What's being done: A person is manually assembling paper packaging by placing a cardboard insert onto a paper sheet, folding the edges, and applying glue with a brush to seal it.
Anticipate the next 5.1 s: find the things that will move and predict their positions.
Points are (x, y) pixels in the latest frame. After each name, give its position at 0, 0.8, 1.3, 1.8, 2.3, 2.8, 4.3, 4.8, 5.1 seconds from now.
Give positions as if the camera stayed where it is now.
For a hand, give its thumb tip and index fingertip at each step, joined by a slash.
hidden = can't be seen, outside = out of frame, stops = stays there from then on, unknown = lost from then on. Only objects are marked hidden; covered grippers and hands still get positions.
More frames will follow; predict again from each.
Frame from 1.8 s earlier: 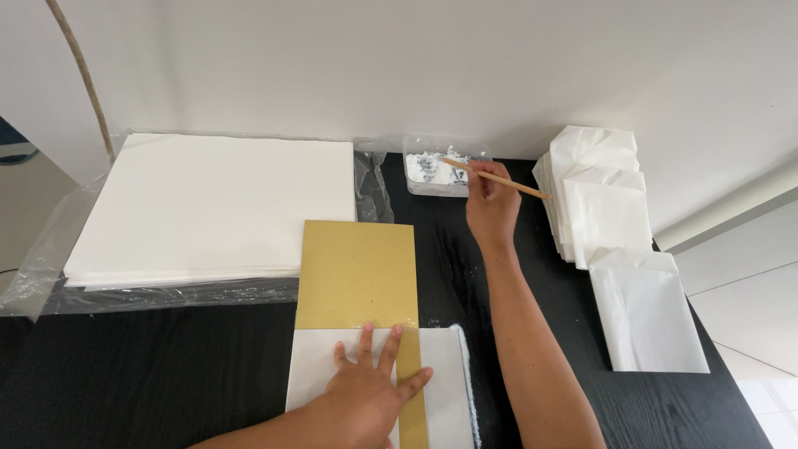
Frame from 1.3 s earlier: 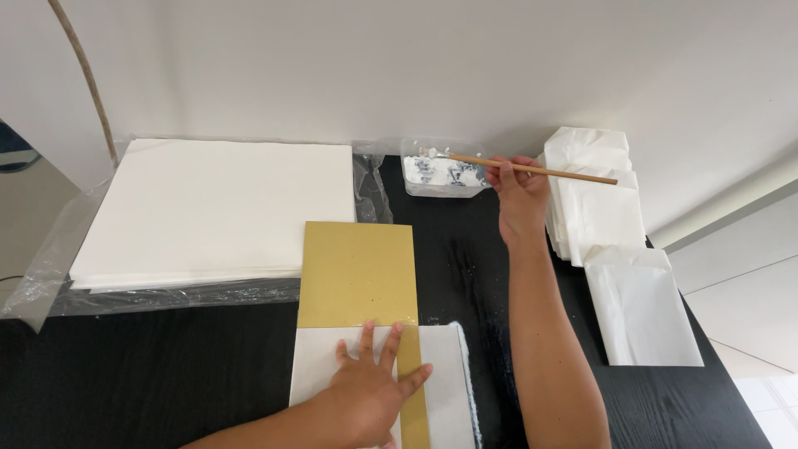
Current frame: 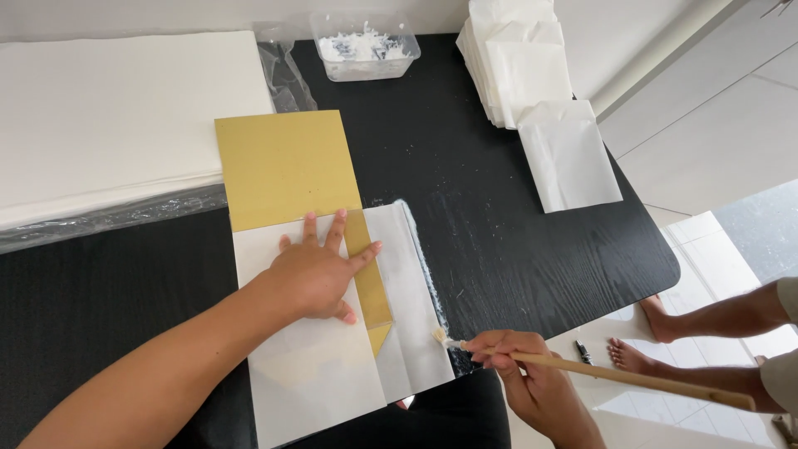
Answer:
wooden-handled glue brush: (591, 369) (627, 346) (594, 332) (563, 338) (569, 334) (592, 322) (521, 231) (492, 176) (483, 157)
right hand: (494, 356)/(500, 352) (504, 340)/(511, 336) (499, 356)/(502, 359) (489, 367)/(489, 369) (484, 350)/(485, 349) (493, 315)/(497, 309) (456, 265)/(458, 269) (436, 208)/(440, 212) (428, 181)/(431, 185)

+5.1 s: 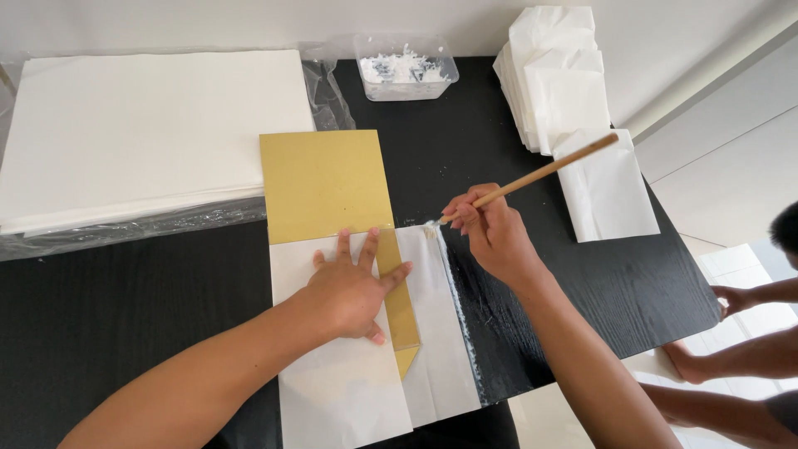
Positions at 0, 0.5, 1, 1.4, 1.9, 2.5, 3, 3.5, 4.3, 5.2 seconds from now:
wooden-handled glue brush: (522, 182) (557, 267) (550, 308) (656, 333) (599, 346) (610, 303) (535, 206) (524, 191) (540, 199) (567, 220)
right hand: (463, 202)/(466, 206) (484, 277)/(487, 280) (501, 351)/(494, 359) (539, 350)/(542, 349) (510, 358)/(512, 357) (532, 341)/(531, 343) (474, 233)/(476, 237) (464, 199)/(466, 202) (478, 216)/(480, 220) (490, 221)/(490, 225)

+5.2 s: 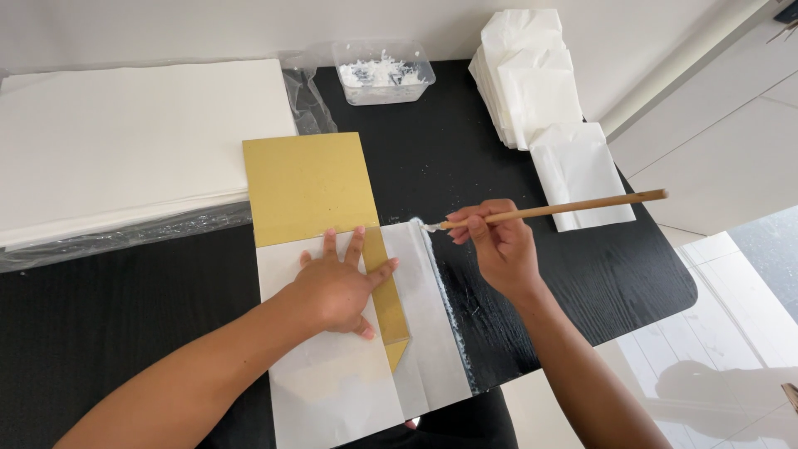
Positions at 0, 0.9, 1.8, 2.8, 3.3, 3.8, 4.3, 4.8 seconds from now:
wooden-handled glue brush: (542, 211) (510, 259) (504, 225) (497, 175) (510, 205) (488, 218) (475, 274) (492, 268)
right hand: (470, 215)/(471, 219) (472, 305)/(472, 310) (466, 268)/(468, 274) (442, 198)/(447, 199) (453, 228)/(454, 231) (458, 267)/(459, 272) (463, 312)/(463, 322) (483, 308)/(481, 319)

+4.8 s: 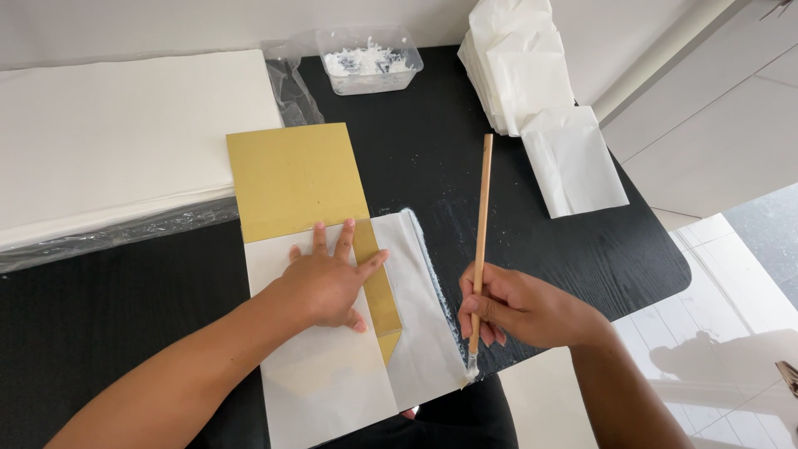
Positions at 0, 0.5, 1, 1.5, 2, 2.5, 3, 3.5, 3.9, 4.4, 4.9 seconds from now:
wooden-handled glue brush: (480, 258) (495, 233) (477, 291) (487, 228) (542, 288) (514, 266) (488, 199) (472, 144) (473, 133) (508, 56) (468, 66)
right hand: (471, 298)/(470, 309) (466, 282)/(466, 289) (469, 327)/(468, 333) (457, 272)/(461, 278) (479, 335)/(481, 334) (479, 318)/(479, 317) (450, 244)/(454, 245) (431, 191)/(438, 193) (425, 173)/(432, 176) (468, 73)/(448, 87) (445, 63)/(448, 53)

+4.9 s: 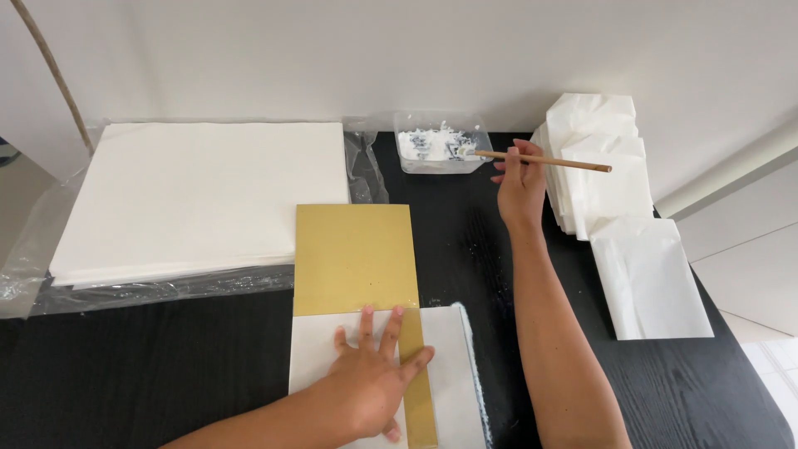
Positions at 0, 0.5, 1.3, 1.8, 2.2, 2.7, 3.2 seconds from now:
wooden-handled glue brush: (536, 160) (518, 157) (505, 163) stops
white paper sheet folded around cardboard: (384, 397) (384, 397) (384, 397) (371, 411) (381, 407) (378, 421) (374, 433)
left hand: (392, 434)/(432, 353) (382, 423)/(413, 338) outside/(332, 430) outside/(334, 431) outside/(335, 427) outside/(331, 436) outside/(336, 390)
right hand: (512, 153)/(516, 142) (522, 148)/(573, 138) (418, 366)/(433, 314) (398, 355)/(423, 306) (404, 348)/(427, 303) (418, 356)/(448, 322) (445, 422)/(474, 341)

